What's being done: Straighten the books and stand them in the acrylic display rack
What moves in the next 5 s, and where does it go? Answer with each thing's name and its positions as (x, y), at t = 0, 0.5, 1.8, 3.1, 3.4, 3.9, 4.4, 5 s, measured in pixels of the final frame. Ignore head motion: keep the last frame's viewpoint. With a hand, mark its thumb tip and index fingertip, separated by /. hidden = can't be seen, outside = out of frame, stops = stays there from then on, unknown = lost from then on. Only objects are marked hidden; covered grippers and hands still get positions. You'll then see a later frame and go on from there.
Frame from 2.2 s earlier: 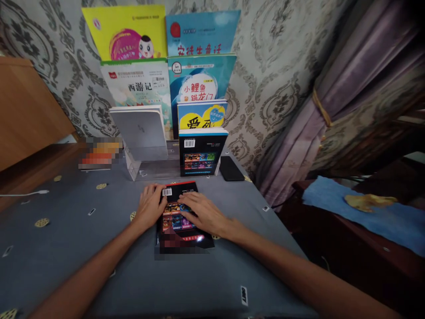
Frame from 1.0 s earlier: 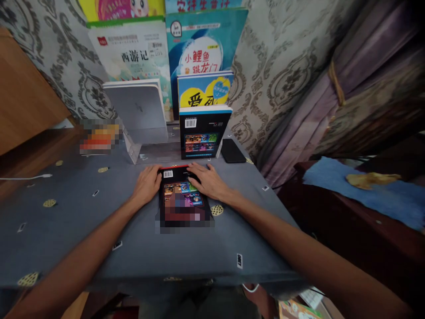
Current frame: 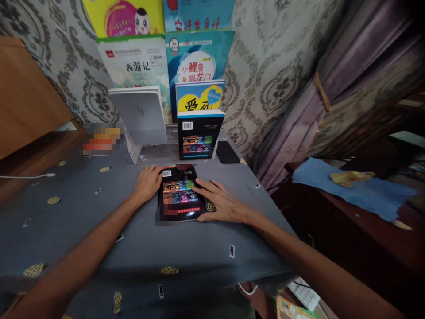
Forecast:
red folk culture book with black back cover: (181, 191) (180, 207) (175, 192) (137, 115) (133, 99) (135, 107) (141, 106) (143, 117)
left hand: (161, 174)/(164, 170) (162, 185)/(168, 179) (145, 205)/(153, 207) (118, 121)/(121, 117) (117, 111)/(119, 111) (122, 119)/(123, 116) (123, 122)/(126, 121) (126, 125)/(119, 113)
right hand: (197, 221)/(190, 188) (210, 260)/(193, 205) (196, 197)/(192, 201) (159, 122)/(160, 128) (156, 106)/(158, 112) (159, 114)/(155, 116) (160, 112)/(155, 88) (158, 120)/(154, 101)

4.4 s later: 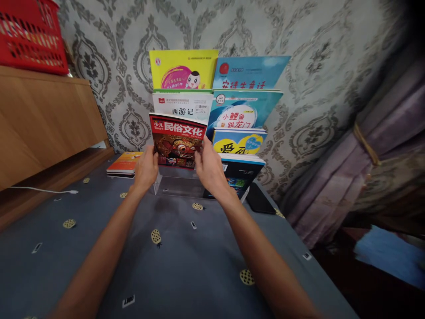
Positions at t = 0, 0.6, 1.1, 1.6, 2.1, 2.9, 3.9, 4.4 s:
red folk culture book with black back cover: (177, 143) (176, 152) stops
left hand: (156, 154)/(158, 152) (158, 156)/(153, 145) (157, 158)/(157, 147) (155, 160)/(158, 148) (156, 161)/(158, 150) (156, 162)/(160, 150) (157, 160)/(158, 144) unknown
right hand: (197, 152)/(196, 130) (191, 158)/(191, 140) (191, 159)/(190, 141) (190, 160)/(190, 143) (189, 161)/(189, 146) (189, 161)/(189, 143) (191, 159)/(191, 142) (188, 157)/(192, 138)

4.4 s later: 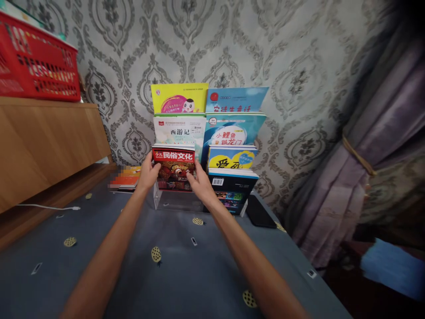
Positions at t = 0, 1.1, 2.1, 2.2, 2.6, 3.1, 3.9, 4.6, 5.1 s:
orange book with ancient Chinese figures: (127, 177) (127, 177) (127, 177) (127, 177) (127, 177) (129, 175) (127, 179) (126, 182) (126, 194)
right hand: (186, 173)/(190, 155) (187, 172)/(190, 156) (186, 173)/(192, 156) (186, 175)/(194, 156) (174, 235)/(163, 214) (167, 261)/(156, 249) (167, 260)/(157, 255) stops

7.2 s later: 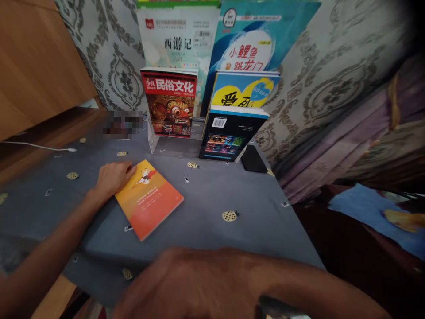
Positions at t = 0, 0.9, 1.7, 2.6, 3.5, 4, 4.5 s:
orange book with ancient Chinese figures: (147, 198) (179, 199) (186, 200) (188, 202) (200, 178) (199, 201) (196, 207)
left hand: (135, 167)/(129, 171) (157, 182)/(160, 179) (175, 230)/(176, 194) (177, 225)/(187, 205) (170, 167)/(167, 180) (177, 181)/(179, 188) (183, 166)/(185, 172)
right hand: outside (184, 197)/(188, 179) (203, 194)/(205, 177) (205, 197)/(205, 180) (231, 185)/(217, 181) (224, 188)/(214, 196) (217, 187)/(208, 194)

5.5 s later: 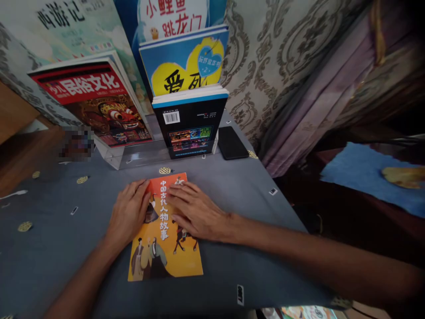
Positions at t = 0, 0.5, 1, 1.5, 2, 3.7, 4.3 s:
orange book with ancient Chinese figures: (165, 225) (158, 232) (139, 236) (138, 238) (137, 239) (139, 231) (141, 235)
left hand: (149, 193)/(151, 182) (148, 195)/(153, 182) (187, 230)/(182, 211) (179, 216)/(176, 203) (179, 211)/(174, 203) (151, 284)/(152, 251) (155, 283)/(161, 255)
right hand: (172, 215)/(163, 203) (183, 191)/(176, 183) (184, 193)/(179, 201) (187, 190)/(180, 197) (189, 192)/(179, 195) (159, 192)/(154, 194) (177, 232)/(158, 244)

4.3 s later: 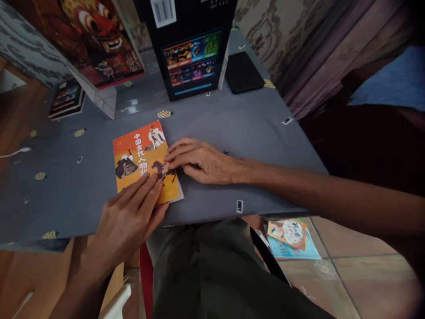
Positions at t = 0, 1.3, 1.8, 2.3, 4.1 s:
orange book with ancient Chinese figures: (146, 166) (143, 171) (145, 169) (155, 146) (151, 131)
left hand: (164, 201)/(168, 181) (116, 162)/(113, 148) (117, 144)/(119, 147) (94, 103)/(124, 110) (74, 118)/(120, 107)
right hand: (182, 163)/(165, 174) (155, 174)/(144, 149) (157, 167)/(148, 137) (173, 116)/(171, 110) (184, 99)/(169, 107)

